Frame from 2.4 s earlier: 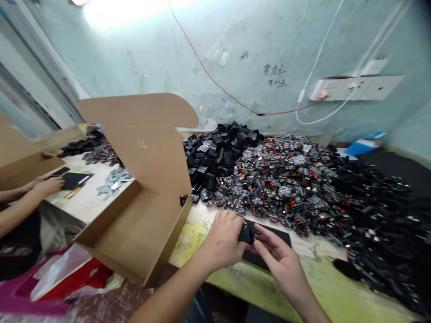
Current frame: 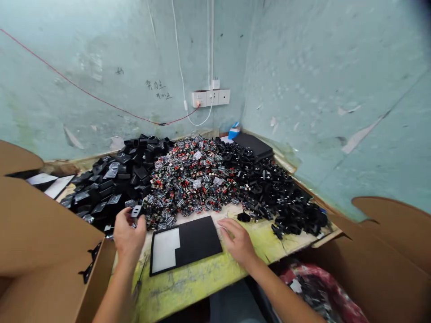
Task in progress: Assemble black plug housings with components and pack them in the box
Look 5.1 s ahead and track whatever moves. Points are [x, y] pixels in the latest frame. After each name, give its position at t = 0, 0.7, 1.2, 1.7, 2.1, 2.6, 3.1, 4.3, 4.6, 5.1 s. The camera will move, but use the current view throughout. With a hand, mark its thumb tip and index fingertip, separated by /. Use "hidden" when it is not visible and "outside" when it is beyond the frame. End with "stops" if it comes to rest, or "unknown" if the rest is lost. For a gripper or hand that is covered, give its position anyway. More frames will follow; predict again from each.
black plug housing: [136, 212] [166, 242] [176, 243] [182, 245] [184, 249] [186, 247] [187, 248] [174, 255] [171, 241] [168, 244]
small circuit board: hidden hidden hidden hidden hidden hidden hidden hidden [189, 215] [195, 232]
left hand: [143, 213]/[132, 206] [164, 248]/[166, 231] [180, 252]/[179, 237] [185, 252]/[184, 240] [187, 255]/[189, 243] [185, 258]/[188, 242] [187, 257]/[190, 243] [178, 255]/[179, 254] [181, 239]/[182, 237] [178, 239]/[179, 237]
right hand: [223, 228]/[216, 224] [306, 273]/[306, 276] unknown

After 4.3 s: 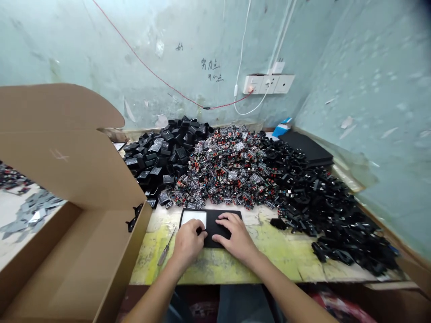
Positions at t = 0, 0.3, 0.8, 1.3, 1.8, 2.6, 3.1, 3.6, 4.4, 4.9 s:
black plug housing: [200, 231] [201, 218] [198, 219] [200, 217] [210, 222] [207, 218] [215, 220] [218, 227] [217, 223] [217, 217]
small circuit board: hidden [219, 199] [223, 217] [224, 216] [225, 222] [227, 216] [231, 219] [228, 227] [224, 223] [222, 218]
left hand: [203, 232]/[205, 232] [211, 219]/[211, 217] [208, 218]/[208, 217] [211, 218]/[212, 219] [219, 221]/[223, 224] [216, 220]/[210, 198] [223, 228]/[222, 213] [214, 218]/[223, 219] [215, 214]/[223, 216] [214, 206]/[223, 210]
right hand: [216, 234]/[214, 223] [220, 204]/[215, 199] [223, 220]/[218, 213] [223, 217]/[218, 211] [228, 220]/[219, 212] [231, 217]/[224, 206] [233, 228]/[232, 210] [230, 236]/[229, 218] [227, 230]/[223, 215] [223, 226]/[222, 211]

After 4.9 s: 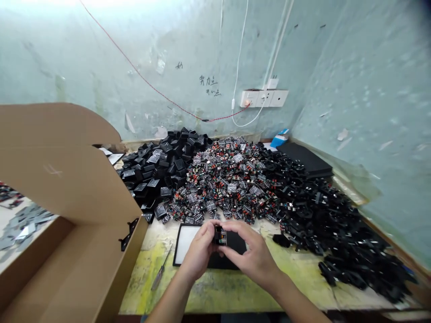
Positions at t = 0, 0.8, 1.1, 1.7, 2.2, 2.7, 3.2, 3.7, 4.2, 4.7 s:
black plug housing: [217, 235] [215, 229] [215, 228] [219, 234] [216, 238] [215, 237] [215, 237] [213, 236] [208, 237] [206, 238]
small circuit board: [222, 236] [217, 230] [215, 228] hidden hidden hidden hidden hidden hidden hidden
black pronged plug cap: [281, 240] [281, 240] [283, 241] [227, 232] [224, 236] [221, 236] [222, 235] [218, 234] [209, 231] [205, 233]
left hand: [214, 224]/[223, 227] [218, 222]/[221, 221] [211, 218]/[220, 218] [216, 224]/[221, 225] [211, 228]/[217, 228] [215, 229]/[219, 229] [222, 233]/[221, 229] [222, 233]/[218, 230] [206, 216]/[215, 233] [207, 222]/[208, 229]
right hand: [223, 245]/[222, 229] [247, 232]/[243, 223] [284, 242]/[276, 234] [225, 235]/[221, 220] [224, 248]/[220, 224] [220, 247]/[219, 223] [222, 243]/[220, 223] [219, 241]/[217, 225] [213, 241]/[212, 228] [210, 248]/[209, 229]

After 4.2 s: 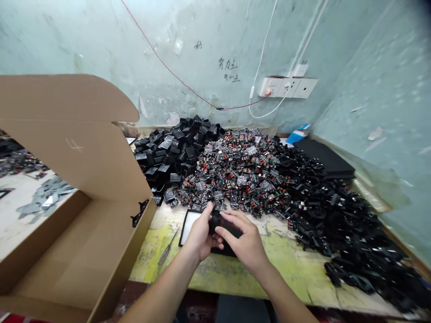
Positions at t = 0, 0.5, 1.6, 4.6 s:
black plug housing: [214, 223] [212, 223] [201, 220] [125, 235]
black pronged plug cap: [216, 216] [213, 218] [198, 213] [123, 234]
left hand: [213, 203]/[221, 220] [214, 208]/[215, 215] [193, 205]/[205, 213] [201, 243]/[200, 232]
right hand: [218, 227]/[219, 214] [215, 233]/[216, 215] [210, 239]/[206, 234] [196, 312]/[196, 301]

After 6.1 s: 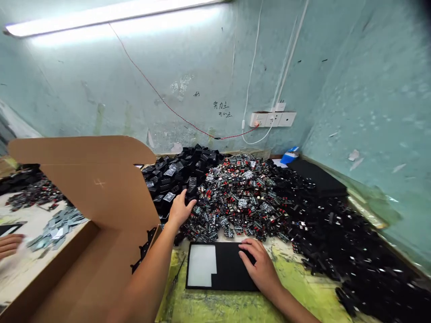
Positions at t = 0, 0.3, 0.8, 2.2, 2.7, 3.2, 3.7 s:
black plug housing: hidden [186, 195] [208, 224] [210, 233] [216, 246] [216, 250] [215, 238]
small circuit board: hidden hidden hidden hidden hidden [244, 226] [228, 228]
left hand: [193, 200]/[186, 190] [191, 195]/[188, 188] [207, 217]/[208, 214] [218, 235]/[216, 228] [223, 249]/[223, 242] [222, 253]/[221, 246] [221, 241]/[222, 235]
right hand: [242, 252]/[238, 249] [244, 248]/[238, 246] [247, 241]/[242, 236] [279, 214]/[275, 209] [249, 218]/[249, 209] [241, 228]/[238, 222] [232, 228]/[227, 227]

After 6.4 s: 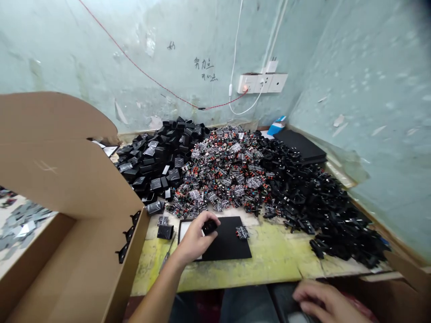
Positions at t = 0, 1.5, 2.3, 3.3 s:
black plug housing: [209, 227] [210, 230] [204, 229] [197, 231]
small metal plate: [298, 317] [212, 228] [203, 231] hidden
left hand: [215, 234]/[219, 223] [222, 233]/[226, 227] [213, 231]/[215, 219] [207, 231]/[208, 230]
right hand: [294, 291]/[290, 296] [220, 225]/[209, 225] [222, 223]/[215, 219] [231, 227]/[227, 217]

